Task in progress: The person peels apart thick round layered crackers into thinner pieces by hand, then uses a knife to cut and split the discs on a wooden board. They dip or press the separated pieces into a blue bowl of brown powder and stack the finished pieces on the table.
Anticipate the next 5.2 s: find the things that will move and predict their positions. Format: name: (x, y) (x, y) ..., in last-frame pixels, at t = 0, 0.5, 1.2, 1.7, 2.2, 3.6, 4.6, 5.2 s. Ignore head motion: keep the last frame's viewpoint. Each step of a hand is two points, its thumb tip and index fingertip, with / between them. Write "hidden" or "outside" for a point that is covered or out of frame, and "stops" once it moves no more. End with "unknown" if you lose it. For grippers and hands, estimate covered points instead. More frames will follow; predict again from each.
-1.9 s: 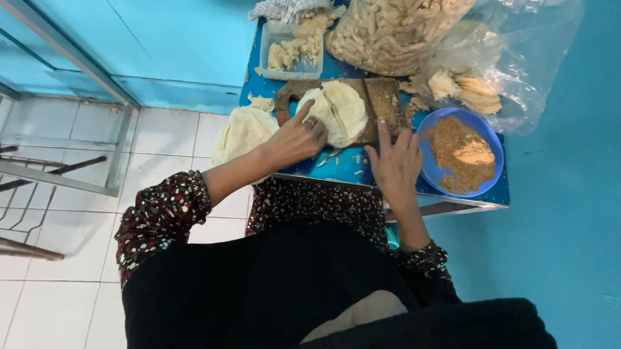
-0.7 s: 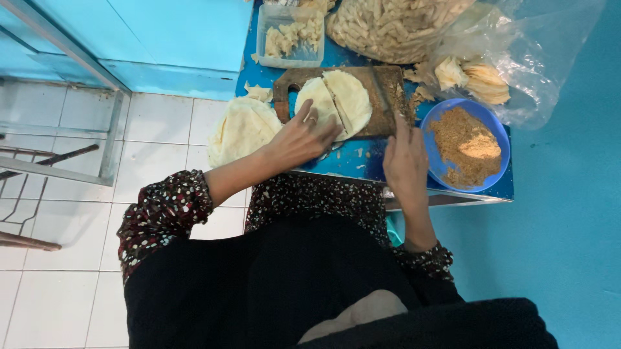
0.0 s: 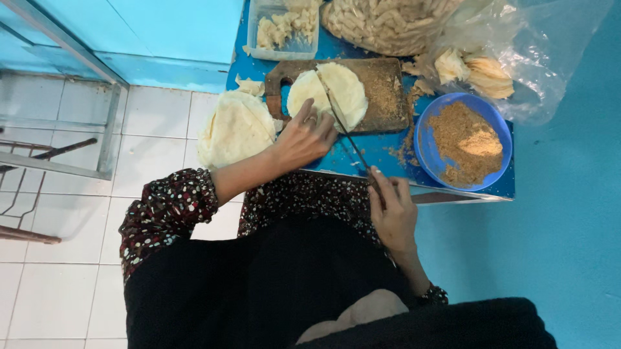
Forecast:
dark kitchen knife: (350, 141) (353, 140) (396, 94) (352, 82) stops
cut stack of pale wrappers: (318, 98) (310, 98) (316, 105) (310, 103) (306, 101) (317, 113) stops
half-round wrapper stack: hidden (345, 93) (345, 93) (341, 92) (339, 90) (396, 149) (317, 139) (333, 153)
left hand: (323, 134)/(321, 126) (325, 130)/(319, 131) (317, 120)/(308, 111) (310, 131)/(312, 116) (309, 127)/(310, 117) (323, 146)/(326, 131) (309, 125)/(329, 130) (319, 156)/(331, 165)
right hand: (371, 188)/(374, 168) (377, 182)/(378, 161) (399, 137)/(401, 107) (354, 127)/(355, 98) (347, 131)/(339, 109) (414, 143)/(411, 128) (324, 180)/(340, 145) (332, 176)/(333, 79)

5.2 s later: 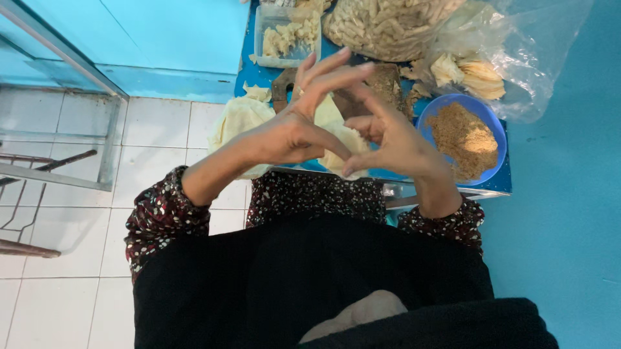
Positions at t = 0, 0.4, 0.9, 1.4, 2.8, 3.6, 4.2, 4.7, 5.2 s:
dark kitchen knife: (369, 81) (369, 81) (369, 81) (369, 81) (369, 81) (400, 94) (345, 107) (351, 107) (347, 98)
cut stack of pale wrappers: (328, 113) (328, 113) (328, 113) (323, 120) (345, 109) (335, 107) (333, 105) (336, 102) (337, 95)
half-round wrapper stack: (343, 150) (353, 102) (333, 132) (329, 121) hidden hidden hidden hidden hidden
left hand: (332, 152)/(345, 159) (328, 130)/(348, 82) (311, 120)/(314, 111) (318, 109)/(327, 92) (324, 107)/(318, 99) (315, 108)/(308, 97) (308, 110)/(306, 89) (310, 114)/(341, 99) (311, 117)/(346, 98)
right hand: (345, 171)/(343, 80) (343, 116)/(372, 39) (343, 141)/(358, 102) (339, 139)/(350, 125) (358, 97)/(356, 83) (388, 116)/(395, 93) (357, 153)/(360, 127) (359, 154)/(362, 127) (353, 147)/(356, 121)

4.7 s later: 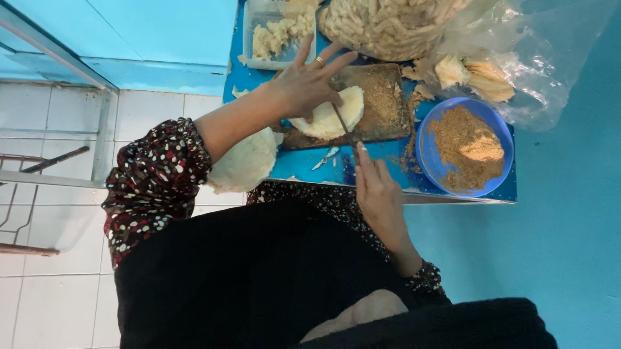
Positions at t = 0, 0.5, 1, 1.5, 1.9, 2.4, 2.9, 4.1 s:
dark kitchen knife: (346, 130) (342, 116) (341, 118) (345, 137) (412, 164) (344, 61) (353, 64) (353, 64)
cut stack of pale wrappers: (331, 115) (331, 115) (332, 115) (331, 116) (332, 114) (335, 117) (302, 120) (500, 62)
left hand: (304, 122)/(338, 106) (305, 125)/(343, 105) (307, 124)/(344, 105) (307, 125)/(341, 103) (307, 123)/(327, 87) (319, 134)/(318, 99) (301, 132)/(300, 97) (350, 138)/(359, 106)
right hand: (356, 169)/(360, 141) (350, 159)/(354, 133) (349, 157)/(351, 129) (356, 175)/(357, 149) (423, 209)/(435, 180) (371, 87)/(365, 59) (346, 118)/(317, 91) (521, 41)/(508, 26)

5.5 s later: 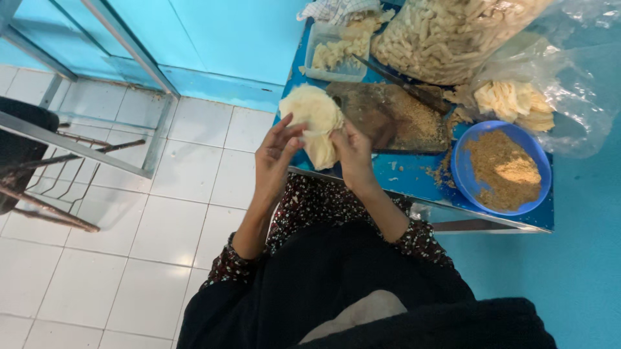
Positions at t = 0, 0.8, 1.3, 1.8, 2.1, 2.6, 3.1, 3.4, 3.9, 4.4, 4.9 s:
loose pile of round wrappers: (312, 121) (286, 138) (293, 135) (291, 135) (291, 135) (287, 137) stops
round stack of pale wrappers: hidden hidden hidden hidden hidden (563, 108) (386, 148) (393, 162) (351, 140) (354, 152) (358, 156)
clear plastic bag: (543, 87) (543, 87) (574, 54) (575, 61) (586, 48) (557, 78) (556, 87) stops
left hand: (295, 141)/(286, 116) (274, 144)/(268, 122) (283, 138)/(254, 108) (280, 139)/(253, 111) (280, 138)/(252, 110) (276, 137)/(252, 106) (268, 131)/(243, 110) (258, 132)/(228, 115) (303, 122)/(351, 116) (308, 129)/(357, 128) (317, 127)/(365, 132)
right hand: (328, 133)/(326, 113) (513, 111)/(514, 94) (582, 9)/(581, 2) outside outside (587, 93)/(587, 81) (409, 146)/(403, 137) (409, 151)/(409, 146) (353, 188)/(356, 159) (355, 172)/(356, 160) (362, 180)/(361, 170)

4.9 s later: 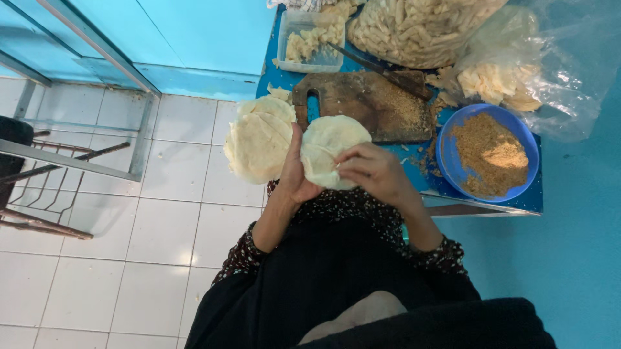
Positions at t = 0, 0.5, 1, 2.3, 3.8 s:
round stack of pale wrappers: (335, 151) (344, 161) (336, 199) (226, 194) (334, 140)
thin translucent wrapper sheet: hidden hidden (339, 205) (343, 135) (356, 106)
left hand: (291, 124)/(342, 125) (308, 137)/(347, 139) (311, 154)/(347, 155) (211, 207)/(191, 162) (277, 126)/(335, 119)
right hand: (340, 177)/(338, 167) (363, 123)/(355, 126) (352, 195)/(341, 188) (358, 101)/(359, 99) (330, 172)/(335, 150)

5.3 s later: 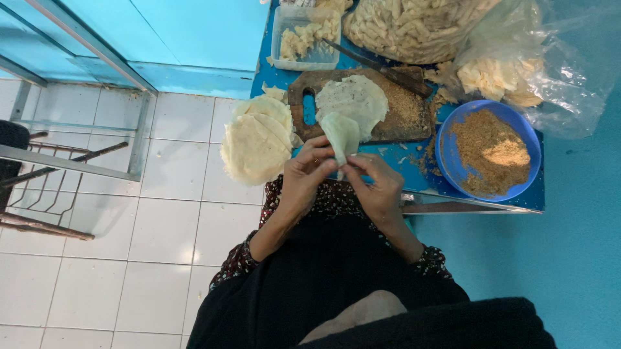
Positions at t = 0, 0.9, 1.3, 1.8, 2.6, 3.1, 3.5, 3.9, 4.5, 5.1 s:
round stack of pale wrappers: (341, 139) (346, 156) (344, 160) (340, 156) (341, 158) (344, 167) (346, 165) (339, 174) stops
left hand: (334, 163)/(336, 153) (341, 175)/(342, 167) (337, 172)/(339, 173) (332, 171)/(333, 169) (336, 171)/(332, 170) (341, 175)/(334, 167) (334, 175)/(330, 172) (327, 168)/(329, 170) (343, 182)/(332, 167) (332, 173)/(328, 168)
right hand: (343, 166)/(350, 154) (355, 171)/(358, 160) (346, 178)/(352, 169) (351, 169)/(354, 163) (357, 165)/(353, 164) (353, 168)/(354, 163) (347, 179)/(345, 172) (360, 169)/(355, 166) (349, 174)/(361, 161) (355, 176)/(358, 159)

